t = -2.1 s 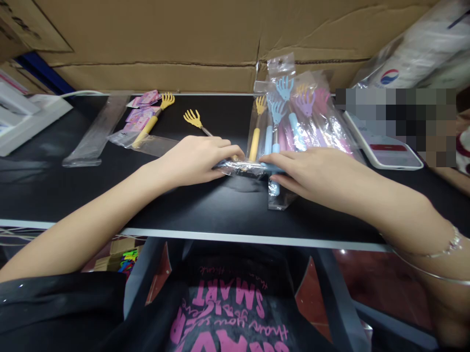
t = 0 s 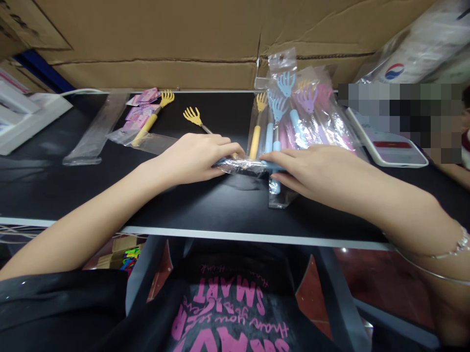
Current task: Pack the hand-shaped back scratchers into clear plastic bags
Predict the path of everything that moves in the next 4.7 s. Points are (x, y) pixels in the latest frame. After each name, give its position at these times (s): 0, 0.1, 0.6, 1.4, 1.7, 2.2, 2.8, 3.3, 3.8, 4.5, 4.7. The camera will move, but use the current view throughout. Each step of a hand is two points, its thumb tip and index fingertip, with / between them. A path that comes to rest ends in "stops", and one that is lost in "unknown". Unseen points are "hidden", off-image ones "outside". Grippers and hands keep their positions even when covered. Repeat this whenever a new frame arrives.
blue back scratcher: (256, 166) (255, 166) (255, 168) (254, 167) (253, 165) (245, 158) (234, 162) (236, 161) (236, 160) (231, 144) (232, 146)
clear plastic bag: (224, 164) (224, 164) (224, 166) (224, 165) (227, 166) (231, 160) (168, 152) (171, 153) (173, 152) (225, 144) (227, 147)
left hand: (227, 165)/(237, 157) (227, 165)/(237, 158) (228, 165)/(237, 157) (229, 165)/(238, 157) (229, 165)/(239, 157) (230, 158)/(238, 151) (232, 163)/(243, 156) (235, 164)/(245, 154) (243, 165)/(245, 151) (228, 145)/(234, 138) (230, 148)/(237, 143)
right hand: (273, 174)/(267, 163) (273, 175)/(267, 164) (274, 179)/(267, 164) (272, 174)/(269, 166) (266, 171)/(263, 162) (270, 161)/(268, 155) (265, 167)/(261, 161) (260, 167)/(258, 158) (259, 163)/(252, 157) (274, 146)/(268, 142) (271, 152)/(267, 146)

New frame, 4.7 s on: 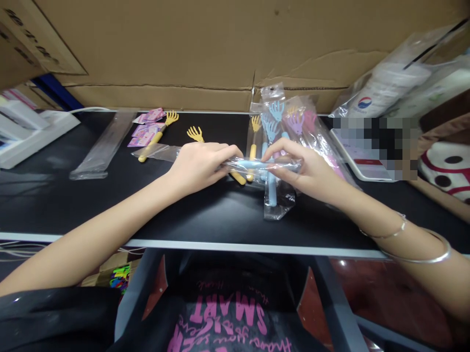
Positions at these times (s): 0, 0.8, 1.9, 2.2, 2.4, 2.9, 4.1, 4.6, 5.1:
blue back scratcher: (232, 162) (227, 157) (223, 163) (226, 156) (239, 146) (244, 158) (245, 174) (246, 172) (246, 168)
clear plastic bag: (228, 163) (226, 158) (226, 164) (236, 155) (244, 144) (250, 154) (243, 173) (244, 171) (246, 166)
left hand: (229, 164)/(236, 160) (227, 160)/(234, 152) (236, 167)/(243, 160) (233, 162)/(237, 152) (232, 156)/(233, 150) (243, 170)/(245, 158) (253, 181)/(260, 162) (250, 184)/(260, 162) (248, 182)/(255, 159)
right hand: (266, 169)/(263, 163) (281, 144)/(266, 145) (268, 160)/(253, 158) (285, 138)/(276, 143) (310, 113)/(297, 125) (295, 125)/(288, 127) (283, 135)/(277, 116) (287, 134)/(282, 123) (288, 130)/(280, 143)

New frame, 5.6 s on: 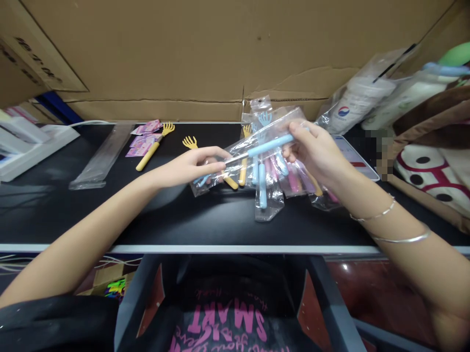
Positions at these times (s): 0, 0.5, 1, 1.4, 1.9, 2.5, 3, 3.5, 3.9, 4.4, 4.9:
blue back scratcher: (246, 154) (254, 142) (253, 133) (253, 142) (239, 157) (227, 158) stops
clear plastic bag: (246, 153) (250, 142) (250, 132) (253, 142) (239, 157) (226, 160) (226, 161) (227, 158) stops
yellow back scratcher: (213, 163) (213, 163) (213, 163) (210, 163) (197, 174) (195, 176) (195, 173) stops
left hand: (228, 167)/(232, 163) (218, 161)/(218, 161) (205, 145)/(210, 131) (213, 158)/(220, 157) (203, 161)/(208, 169) (213, 162)/(216, 162) (216, 163)/(219, 163) (219, 171)/(229, 161) stops
right hand: (285, 123)/(281, 133) (296, 114)/(292, 120) (294, 120)/(283, 122) (269, 150)/(260, 146) (250, 175)/(249, 175) (227, 190)/(229, 181) (227, 193)/(229, 186) (221, 208)/(215, 187) (225, 203)/(212, 188) (231, 190)/(213, 188) (228, 183)/(226, 183)

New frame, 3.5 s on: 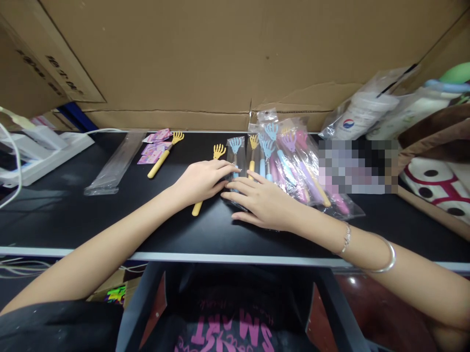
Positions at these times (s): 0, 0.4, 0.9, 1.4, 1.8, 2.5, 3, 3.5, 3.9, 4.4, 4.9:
blue back scratcher: (236, 168) (237, 169) (236, 168) (235, 167) (235, 167) (234, 159) stops
left hand: (227, 180)/(236, 171) (226, 178)/(237, 169) (224, 178)/(236, 169) (226, 178)/(234, 170) (226, 179)/(234, 170) (221, 173)/(224, 163) (223, 175)/(227, 163) stops
right hand: (229, 217)/(223, 196) (233, 212)/(220, 196) (239, 199)/(221, 196) (237, 192)/(234, 192) (238, 194)/(236, 198) (234, 200)/(227, 188) (234, 200)/(229, 184) (234, 201)/(237, 188) stops

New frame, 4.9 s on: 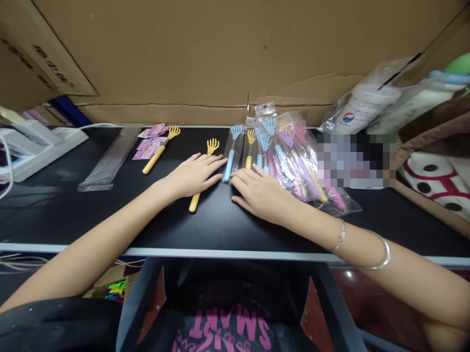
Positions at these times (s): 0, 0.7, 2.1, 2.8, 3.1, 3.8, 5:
clear plastic bag: hidden hidden hidden (136, 103) (227, 131) (223, 167) (227, 173)
left hand: (222, 175)/(227, 160) (212, 166)/(213, 162) unknown
right hand: (231, 196)/(232, 185) (232, 197)/(233, 187) (232, 196)/(234, 187) (233, 193)/(232, 187) (248, 158)/(243, 160) (261, 147)/(257, 135) (244, 170)/(243, 172)

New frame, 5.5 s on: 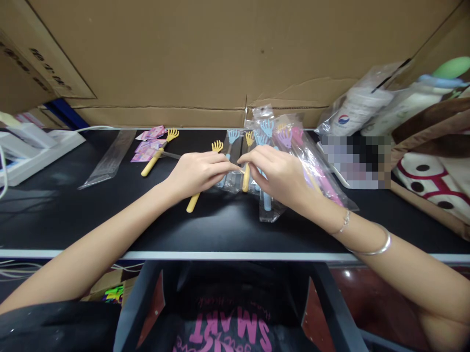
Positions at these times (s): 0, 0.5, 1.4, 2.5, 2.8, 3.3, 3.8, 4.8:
clear plastic bag: (225, 175) (223, 178) (220, 171) (221, 171) (229, 157) (264, 122) (253, 139) (246, 173)
left hand: (227, 169)/(237, 170) (227, 170)/(240, 170) (228, 169)/(239, 160) (228, 171)/(241, 161) (223, 162)/(231, 157) (211, 145)/(212, 143) (213, 144)/(213, 139) (240, 189)/(249, 167)
right hand: (253, 161)/(241, 164) (256, 152)/(262, 150) (246, 168)/(241, 159) (248, 161)/(251, 161) (266, 135)/(274, 136) (313, 101)/(323, 106) (266, 137)/(273, 136) (236, 180)/(239, 172)

